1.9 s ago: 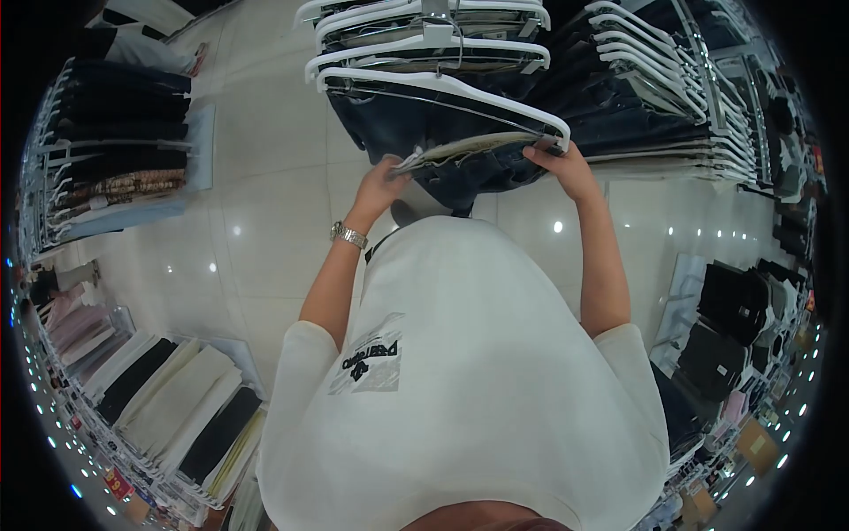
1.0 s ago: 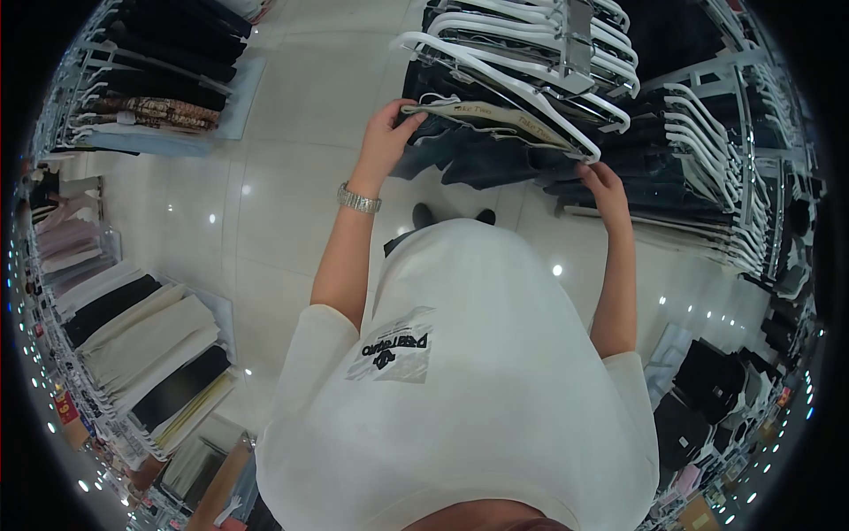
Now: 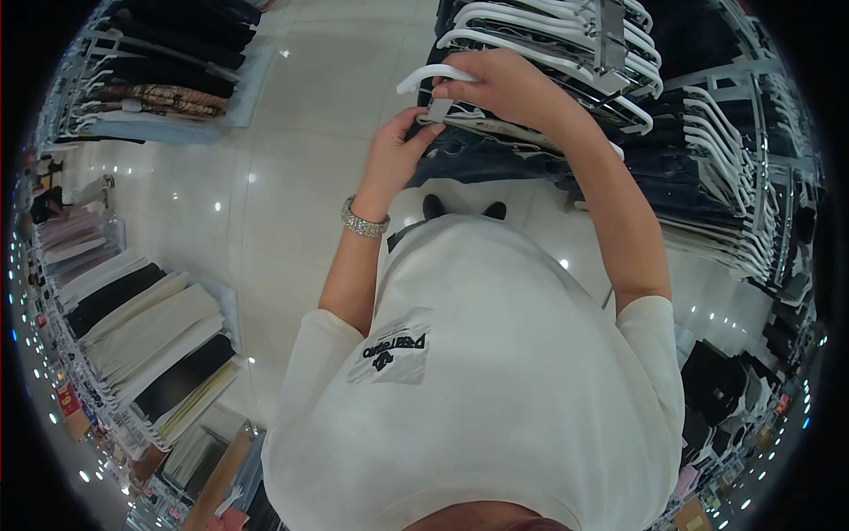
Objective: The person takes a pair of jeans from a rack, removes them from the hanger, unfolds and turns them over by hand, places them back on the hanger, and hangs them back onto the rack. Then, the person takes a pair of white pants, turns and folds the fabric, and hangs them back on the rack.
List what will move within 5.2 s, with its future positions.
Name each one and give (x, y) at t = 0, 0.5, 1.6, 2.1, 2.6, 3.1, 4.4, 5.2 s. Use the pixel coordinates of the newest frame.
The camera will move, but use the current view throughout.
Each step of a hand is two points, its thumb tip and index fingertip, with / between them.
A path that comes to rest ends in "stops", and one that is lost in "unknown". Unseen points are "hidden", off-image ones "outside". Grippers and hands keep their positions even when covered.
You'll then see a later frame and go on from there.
dark blue jeans: (494, 155) (489, 161) (498, 160) (511, 144) (516, 140) (516, 145) (500, 144) (465, 139)
white clip hanger: (524, 96) (526, 108) (540, 113) (555, 95) (555, 97) (553, 97) (570, 108) (570, 108)
left hand: (437, 128)/(432, 117) (434, 138)/(437, 126) (442, 127)/(441, 115) (448, 104)/(442, 93) (452, 101)/(449, 89) (464, 98)/(461, 90) (466, 119)/(459, 110) (444, 188)/(434, 175)
right hand: (440, 92)/(453, 87) (447, 109)/(457, 98) (461, 121)/(468, 104) (622, 150)/(621, 136) (620, 148)/(623, 137) (629, 159)/(627, 150) (577, 179)/(579, 176) (525, 346)/(525, 344)

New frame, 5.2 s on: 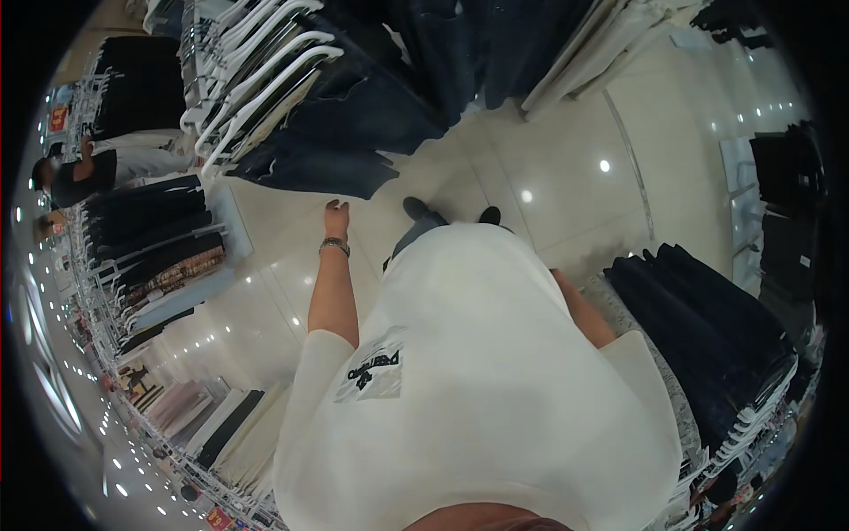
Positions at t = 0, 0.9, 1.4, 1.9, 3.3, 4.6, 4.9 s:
medium blue jeans with hanger: (484, 46) (473, 21) (516, 74) (493, 40) (484, 36) stops
white pants with hanger: (590, 60) (590, 60) (590, 60) (590, 60) (643, 55) (655, 60) (647, 78)
left hand: (345, 202)/(336, 198) (435, 34)/(428, 32) (510, 100)/(494, 109) (437, 53)/(434, 57) (647, 86)/(633, 93) (652, 153)/(642, 147) (646, 149)/(631, 152)
right hand: (535, 275)/(537, 273) (570, 205)/(568, 206) (576, 175)/(572, 179) (602, 153)/(597, 156) (664, 147)/(659, 150) (689, 131)/(685, 140) (669, 136)/(662, 145)

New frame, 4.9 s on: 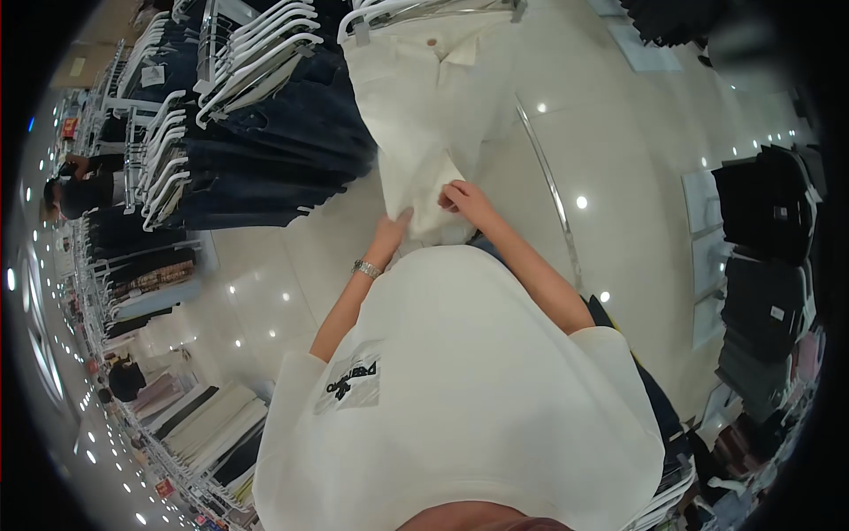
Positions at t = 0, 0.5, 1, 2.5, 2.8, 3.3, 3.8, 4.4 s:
white pants with hanger: (431, 126) (400, 162) (353, 224) (437, 165) (463, 167) (466, 180) (463, 196) (462, 193)
left hand: (411, 210)/(410, 212) (371, 263)/(378, 261) (293, 335)/(302, 316) (346, 241)/(349, 242) (396, 247)/(401, 245) (408, 229)/(432, 223) (399, 235)/(410, 241) (422, 284)/(430, 276)
right hand: (446, 190)/(442, 201) (462, 248)/(463, 248) (483, 148)/(484, 132) (485, 278)/(489, 268) (475, 261)/(471, 253) (460, 253)/(448, 244) (501, 248)/(502, 235) (457, 297)/(460, 276)

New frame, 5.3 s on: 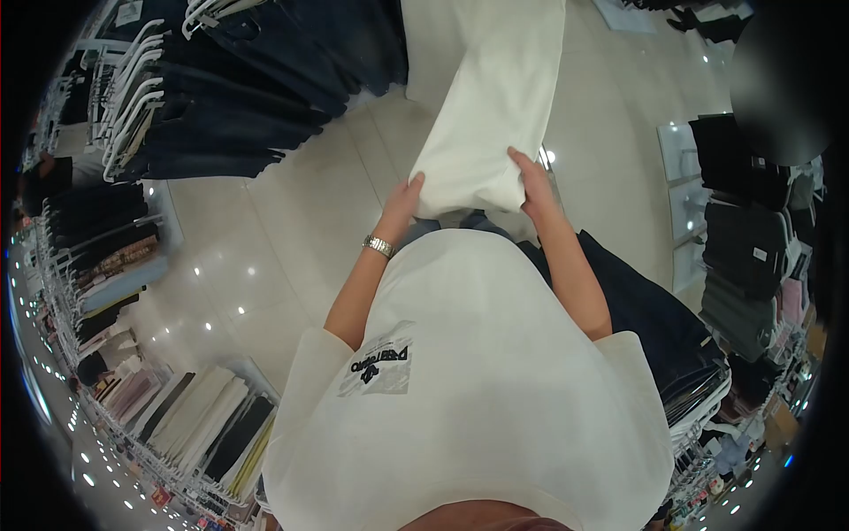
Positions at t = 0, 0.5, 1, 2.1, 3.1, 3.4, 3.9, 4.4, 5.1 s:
white pants with hanger: (488, 100) (482, 90) (464, 82) (473, 82) (433, 89) (456, 102) (435, 90) (438, 96) (435, 100)
left hand: (425, 178)/(430, 181) (414, 138)/(427, 134) (378, 120)/(386, 112) (413, 180)/(426, 178) (349, 127)/(368, 119) (379, 159)/(397, 150) (379, 151)/(388, 138) (366, 148)/(375, 143) (372, 184)/(376, 155)
right hand: (512, 149)/(501, 150) (471, 168)/(468, 154) (523, 146)/(503, 140) (500, 136)/(486, 128) (475, 141)/(460, 143) (490, 133)/(470, 134) (475, 137)/(460, 127) (461, 145)/(451, 145) (482, 159)/(478, 140)

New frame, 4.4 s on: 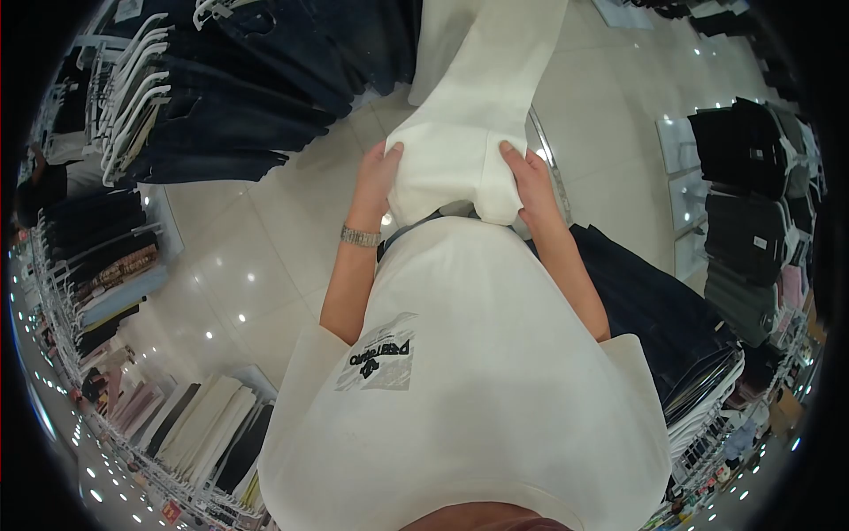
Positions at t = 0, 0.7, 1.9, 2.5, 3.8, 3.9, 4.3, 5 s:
white pants with hanger: (478, 93) (476, 97) (500, 77) (482, 94) (418, 107) (414, 104) (414, 94) (484, 125)
left hand: (401, 145)/(407, 140) (411, 182)/(411, 152) (411, 180)/(424, 163) (347, 210)/(355, 203) (224, 203)/(238, 192) (223, 206)/(238, 190) (278, 138)/(307, 123) (435, 208)/(447, 200)
right hand: (505, 143)/(492, 143) (524, 157)/(518, 138) (453, 175)/(433, 148) (481, 147)/(479, 138) (490, 68)/(512, 83) (492, 67)/(509, 82) (487, 116)/(502, 103) (470, 118)/(454, 108)

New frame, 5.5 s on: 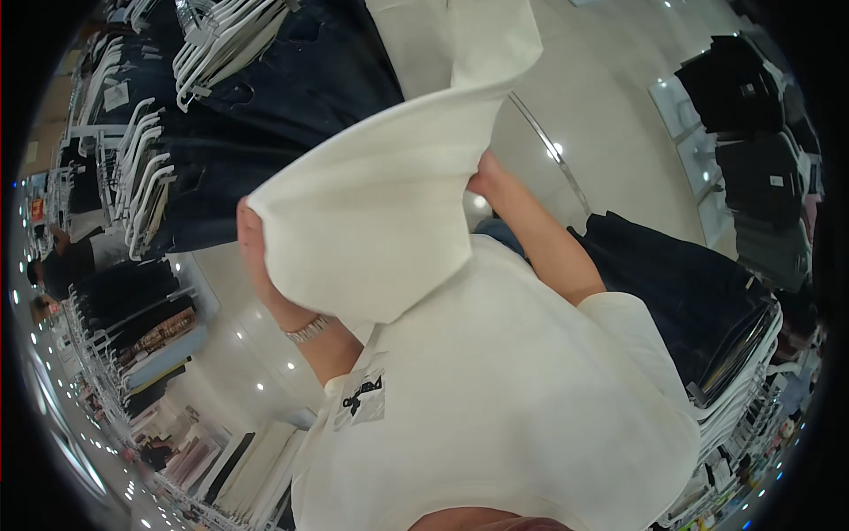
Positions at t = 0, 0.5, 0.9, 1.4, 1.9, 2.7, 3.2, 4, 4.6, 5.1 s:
white pants with hanger: (405, 173) (439, 154) (421, 166) (417, 158) (411, 155) (396, 111) (411, 118) (401, 139) (398, 128) (394, 131)
left hand: (254, 213)/(279, 201) (300, 241)/(310, 233) (293, 240)/(303, 230) (287, 230)/(296, 222) (292, 221)/(299, 210) (361, 178)/(370, 158) (385, 183)/(386, 165) (365, 186)/(386, 178) (372, 208)/(392, 180) (363, 181)/(379, 172)
right hand: (459, 131)/(439, 132) (495, 163)/(487, 163) (495, 151)/(483, 149) (504, 132)/(491, 128) (504, 115)/(486, 111) (398, 202)/(391, 178) (409, 186)/(407, 191) (433, 134)/(417, 148) (447, 113)/(427, 124) (410, 173)/(416, 185)

